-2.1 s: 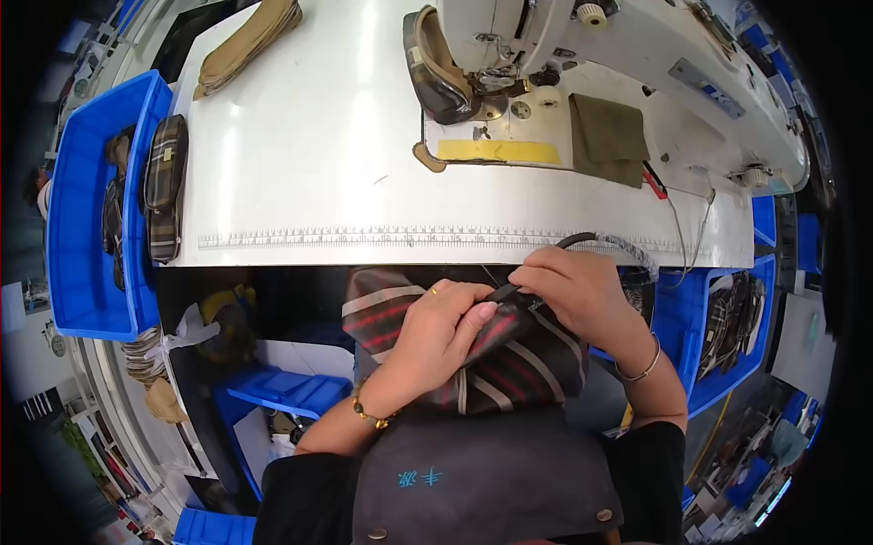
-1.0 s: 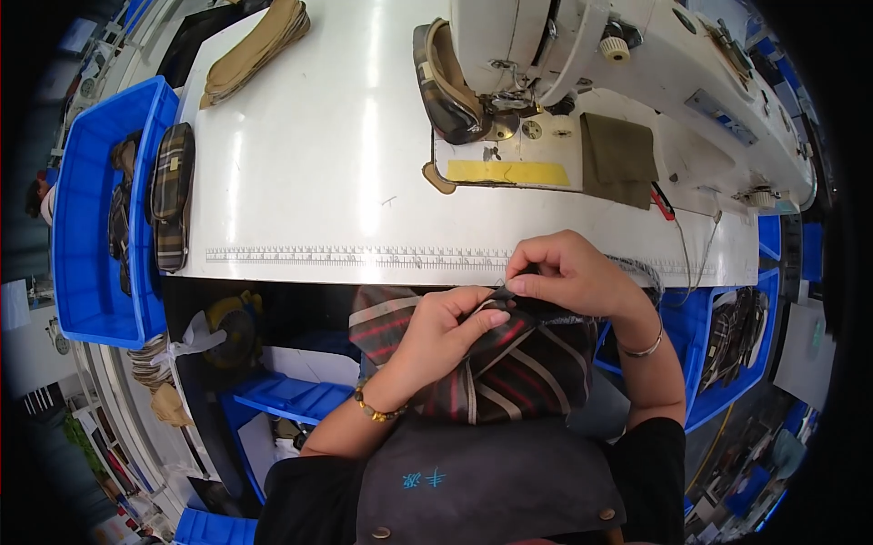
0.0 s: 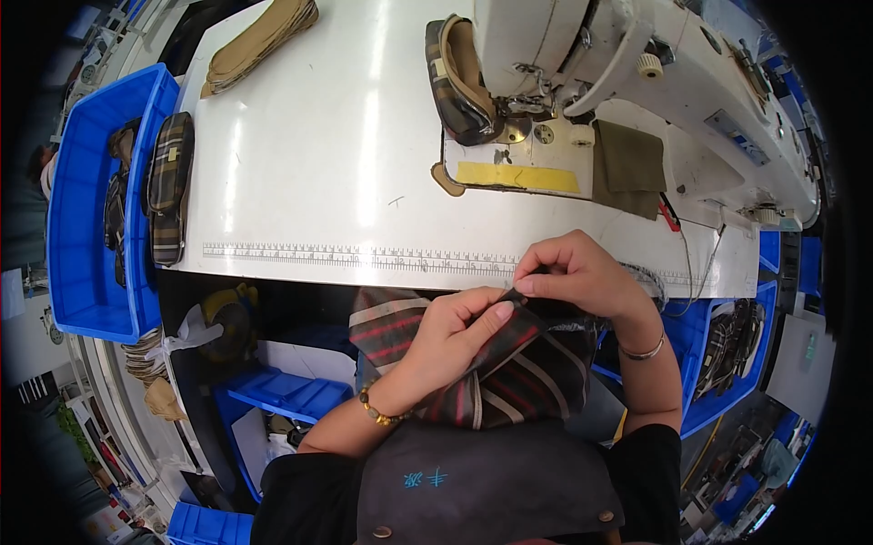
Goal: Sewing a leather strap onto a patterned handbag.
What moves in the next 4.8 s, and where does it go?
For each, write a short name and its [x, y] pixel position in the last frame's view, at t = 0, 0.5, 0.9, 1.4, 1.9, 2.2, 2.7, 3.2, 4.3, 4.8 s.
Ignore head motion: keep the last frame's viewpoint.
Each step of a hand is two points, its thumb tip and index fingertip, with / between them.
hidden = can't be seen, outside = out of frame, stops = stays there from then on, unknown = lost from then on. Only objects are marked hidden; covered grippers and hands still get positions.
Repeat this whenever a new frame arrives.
dark leather strap: [537, 272] [540, 268] [539, 262] [539, 262] [537, 264] [537, 260] [585, 231] [568, 244] [574, 263] [547, 264]
left hand: [508, 306]/[520, 300] [508, 300]/[520, 299] [502, 290]/[513, 295] [502, 292]/[507, 301] [500, 290]/[507, 297] [499, 287]/[507, 286] [502, 289]/[512, 287] [509, 314]/[519, 313] stops
right hand: [521, 290]/[517, 290] [521, 282]/[518, 288] [518, 277]/[516, 277] [520, 276]/[524, 273] [518, 275]/[524, 269] [516, 273]/[526, 260] [524, 283]/[522, 273] [526, 304]/[518, 294] [515, 313]/[513, 317] [567, 261]/[562, 263]

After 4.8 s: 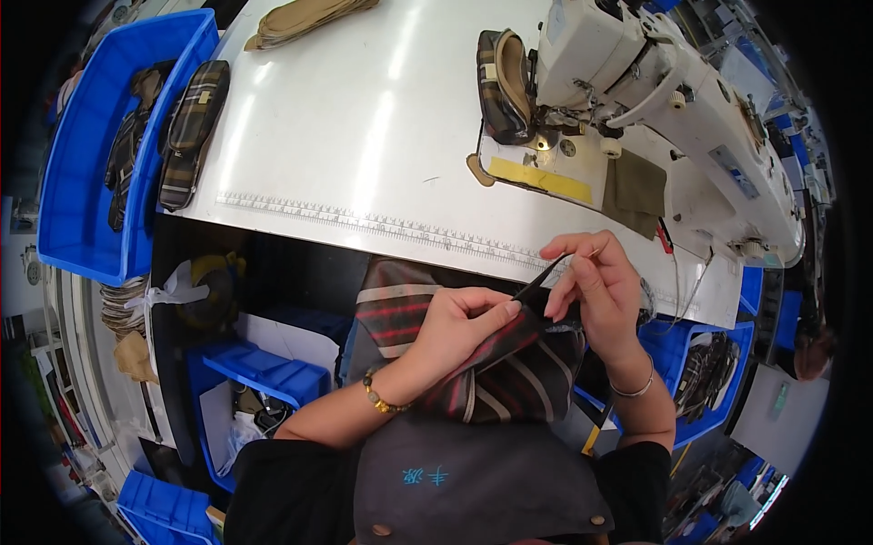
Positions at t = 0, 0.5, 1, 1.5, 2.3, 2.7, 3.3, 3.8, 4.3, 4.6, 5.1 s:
striped brown handbag: [491, 357] [496, 359] [492, 364] [489, 365] [491, 363] [497, 368] [505, 369] [503, 367] stops
dark leather strap: [557, 263] [572, 270] [562, 258] [558, 258] [560, 257] [569, 270] [576, 278] [573, 274] [573, 279] [522, 303] [527, 307]
sewing needle: [561, 256] [636, 319] [534, 305] [519, 307] [520, 303] [521, 307] [522, 310] [523, 305] [518, 312] hidden hidden
left hand: [512, 308]/[518, 307] [510, 308]/[515, 303] [507, 314]/[515, 311] [503, 314]/[511, 311] [505, 314]/[512, 311] [505, 312]/[503, 292] [504, 311]/[512, 303] [507, 306]/[508, 296] [507, 310]/[508, 302] [512, 317]/[513, 311] [510, 325]/[512, 321]
right hand: [583, 255]/[577, 257] [675, 298]/[668, 302] [546, 311]/[548, 307] [544, 328]/[538, 312] [546, 325]/[541, 306] [544, 328]/[541, 313] [523, 316]/[526, 308] [530, 315]/[539, 308] [533, 314]/[541, 308] [536, 314]/[538, 307] [525, 299]/[533, 297]

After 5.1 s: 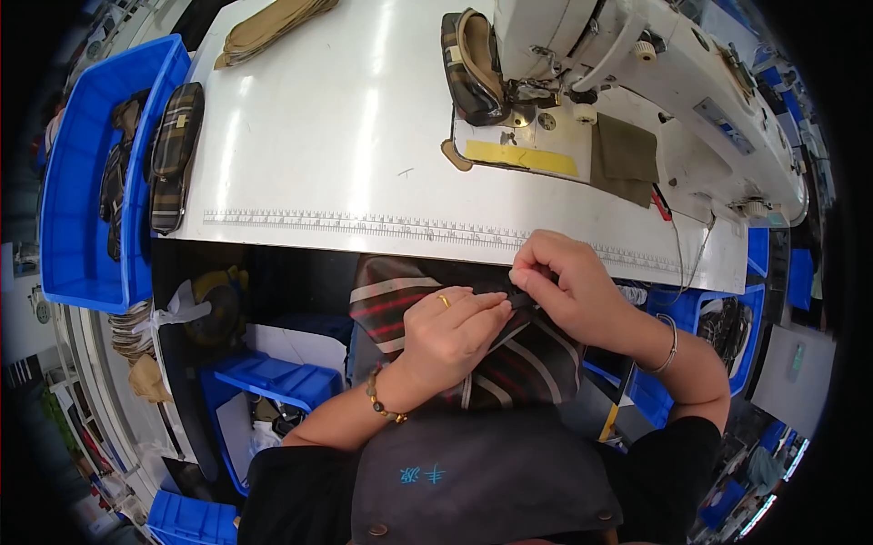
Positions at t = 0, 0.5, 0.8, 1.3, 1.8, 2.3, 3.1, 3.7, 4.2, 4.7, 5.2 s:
striped brown handbag: [494, 357] [495, 358] [495, 348] [496, 350] [495, 351] [495, 345] [497, 341] [500, 338] [501, 340] [498, 341] [496, 350]
dark leather strap: [518, 292] [504, 291] [534, 281] [512, 291] [518, 304] [523, 259] [531, 247] [531, 240] [528, 241] [524, 248] [538, 241]
left hand: [504, 312]/[504, 307] [502, 306]/[502, 301] [498, 305]/[493, 295] [497, 302]/[533, 301] [511, 319]/[531, 308] [503, 279]/[498, 280] [500, 276]/[503, 278] [500, 274]/[507, 283] [498, 275]/[506, 281] [499, 271]/[503, 282] [505, 283]/[514, 286]
right hand: [514, 283]/[523, 281] [518, 296]/[525, 291] [533, 250]/[543, 239] [525, 290]/[528, 300] [527, 294]/[534, 305] [525, 264]/[537, 255] [519, 266]/[525, 255] [517, 260]/[524, 248] [511, 260]/[520, 250] [510, 260]/[520, 249] [528, 279]/[523, 270]

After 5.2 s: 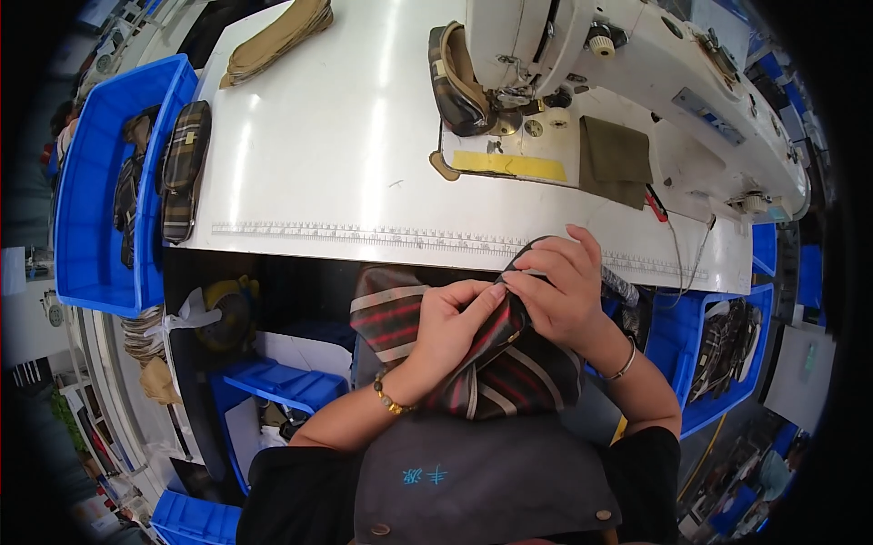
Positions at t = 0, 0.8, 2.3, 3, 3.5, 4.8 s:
striped brown handbag: [488, 354] [483, 358] [490, 376] [490, 375] [493, 376] [483, 358]
dark leather strap: [529, 247] [525, 276] [549, 278] [549, 282] [550, 285] [540, 259]
left hand: [497, 288]/[507, 292] [497, 303]/[509, 301] [507, 321]/[500, 304] [509, 323]/[501, 308] [507, 317]/[496, 306] [490, 311]/[490, 309]
right hand: [519, 285]/[513, 276] [556, 235]/[548, 251] [550, 338]/[541, 318] [549, 347]/[540, 319] [534, 341]/[534, 328] [538, 336]/[541, 328]

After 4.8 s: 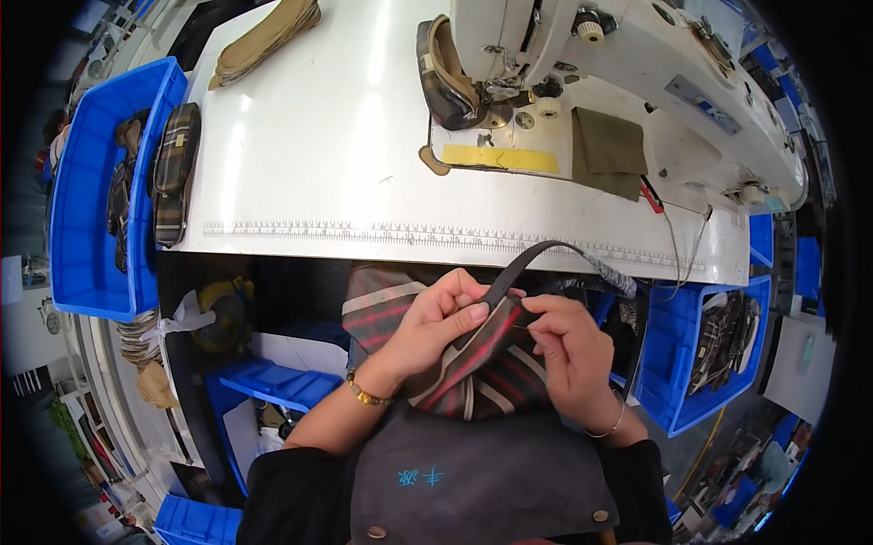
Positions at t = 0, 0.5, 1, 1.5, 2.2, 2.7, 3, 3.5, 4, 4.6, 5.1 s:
striped brown handbag: [477, 354] [479, 357] [480, 359] [481, 360] [488, 375] [477, 361] [474, 357] [482, 357] [484, 361] [483, 352] [482, 347]
dark leather strap: [532, 252] [534, 250] [545, 256] [551, 260] [554, 283] [543, 278] [541, 275] [498, 297] [495, 301] [504, 291] [531, 264]
sewing needle: [521, 298] [513, 321] [522, 307] [520, 305] [514, 299] [510, 299] [508, 296] [500, 284] [493, 273] [496, 278] [490, 271]
left hand: [483, 307]/[483, 304] [489, 311]/[488, 299] [499, 314]/[493, 292] [499, 311]/[494, 292] [501, 314]/[495, 301] [490, 303]/[485, 290] [487, 297]/[484, 286] [486, 309]/[495, 302] [483, 314]/[483, 299] [490, 304]/[502, 294] [488, 298]/[503, 289]
right hand: [532, 331]/[535, 323] [529, 320]/[531, 316] [535, 326]/[535, 315] [530, 327]/[531, 315] [527, 314]/[528, 304] [513, 316]/[522, 302] [523, 322]/[526, 305] [527, 298]/[513, 287] [518, 294]/[515, 292] [514, 293]/[517, 284] [515, 279]/[508, 273]

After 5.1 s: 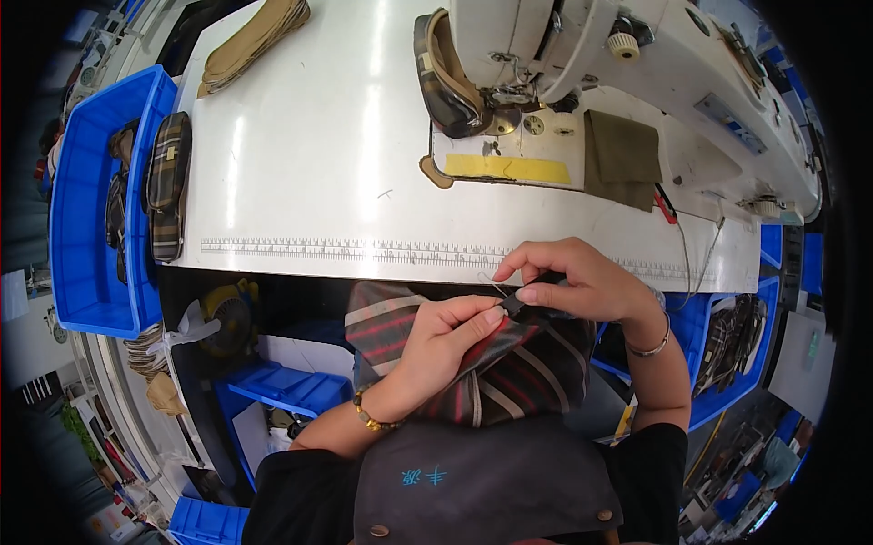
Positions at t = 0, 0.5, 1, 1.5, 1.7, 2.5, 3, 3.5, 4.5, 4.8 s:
striped brown handbag: [488, 365] [491, 362] [492, 373] [489, 348] [489, 345] [468, 351] [457, 341] [459, 353] [462, 370] [456, 360]
dark leather strap: [540, 281] [537, 284] [532, 321] [528, 351] [528, 358] [504, 363] [501, 361] [512, 383] [481, 414] [476, 400]
sewing needle: [498, 287] [517, 281] [523, 286] [540, 321] [536, 329] hidden hidden hidden [482, 408] [477, 394]
left hand: [495, 316]/[511, 304] [493, 312]/[505, 300] [499, 339]/[505, 325] [492, 363]/[498, 355] [489, 370]/[496, 360] [482, 374]/[485, 364] [477, 376]/[481, 368] [478, 399]/[487, 391] [461, 414]/[464, 405] [462, 405]/[461, 392]
right hand: [523, 298]/[516, 290] [526, 285]/[517, 278] [533, 282]/[530, 277] [551, 318]/[550, 313] [548, 326]/[549, 322] [475, 290]/[473, 282] [457, 278]/[466, 271] [486, 311]/[488, 306] [494, 411]/[498, 409] [488, 393]/[492, 393]

